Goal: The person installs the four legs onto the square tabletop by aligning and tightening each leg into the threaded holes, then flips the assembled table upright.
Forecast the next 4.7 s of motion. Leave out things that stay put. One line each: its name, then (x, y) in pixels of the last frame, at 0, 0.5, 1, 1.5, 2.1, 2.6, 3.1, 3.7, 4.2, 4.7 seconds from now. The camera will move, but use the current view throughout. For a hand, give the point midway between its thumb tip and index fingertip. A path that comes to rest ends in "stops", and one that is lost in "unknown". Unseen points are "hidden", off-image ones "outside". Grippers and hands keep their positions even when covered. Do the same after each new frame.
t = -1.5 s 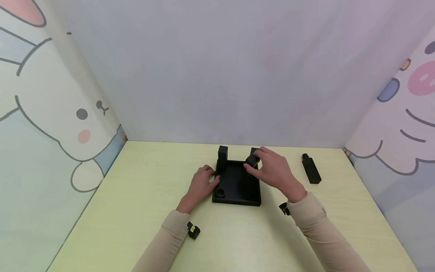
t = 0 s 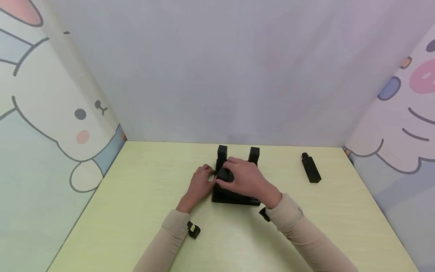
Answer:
right hand: (221, 179) (221, 180) (221, 182) (219, 182) (223, 179) (241, 174) (257, 176) stops

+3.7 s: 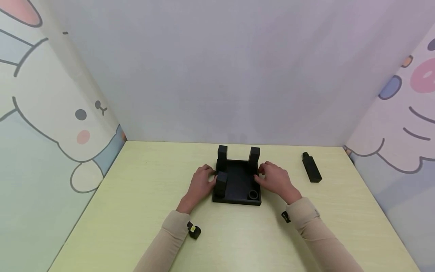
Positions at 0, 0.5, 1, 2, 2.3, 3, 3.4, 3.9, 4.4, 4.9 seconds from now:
left hand: (216, 176) (216, 176) (215, 172) (224, 179) (225, 179) (222, 181) (223, 181) (219, 182) (224, 180) (220, 182)

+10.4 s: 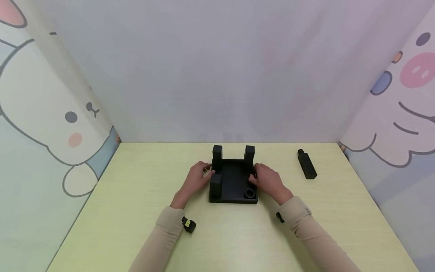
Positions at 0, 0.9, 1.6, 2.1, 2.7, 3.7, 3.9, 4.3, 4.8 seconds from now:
black square table leg: (307, 165) (307, 165) (306, 163) (306, 164) (305, 161) (290, 160) (284, 161) (274, 162) (264, 167)
right hand: (256, 178) (266, 170) (311, 166) (314, 176) (315, 170) (297, 158) (290, 159) (280, 163) (268, 169)

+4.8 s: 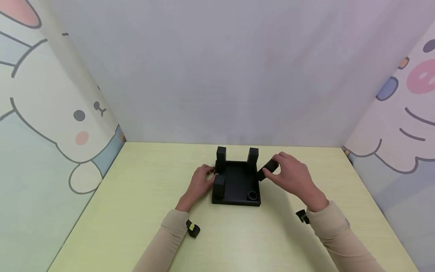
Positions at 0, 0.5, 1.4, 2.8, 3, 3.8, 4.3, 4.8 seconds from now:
black square table leg: (268, 169) (263, 178) (258, 186) stops
right hand: (271, 171) (266, 178) (260, 189) (262, 189) (259, 186) (263, 187) (259, 184) (262, 189)

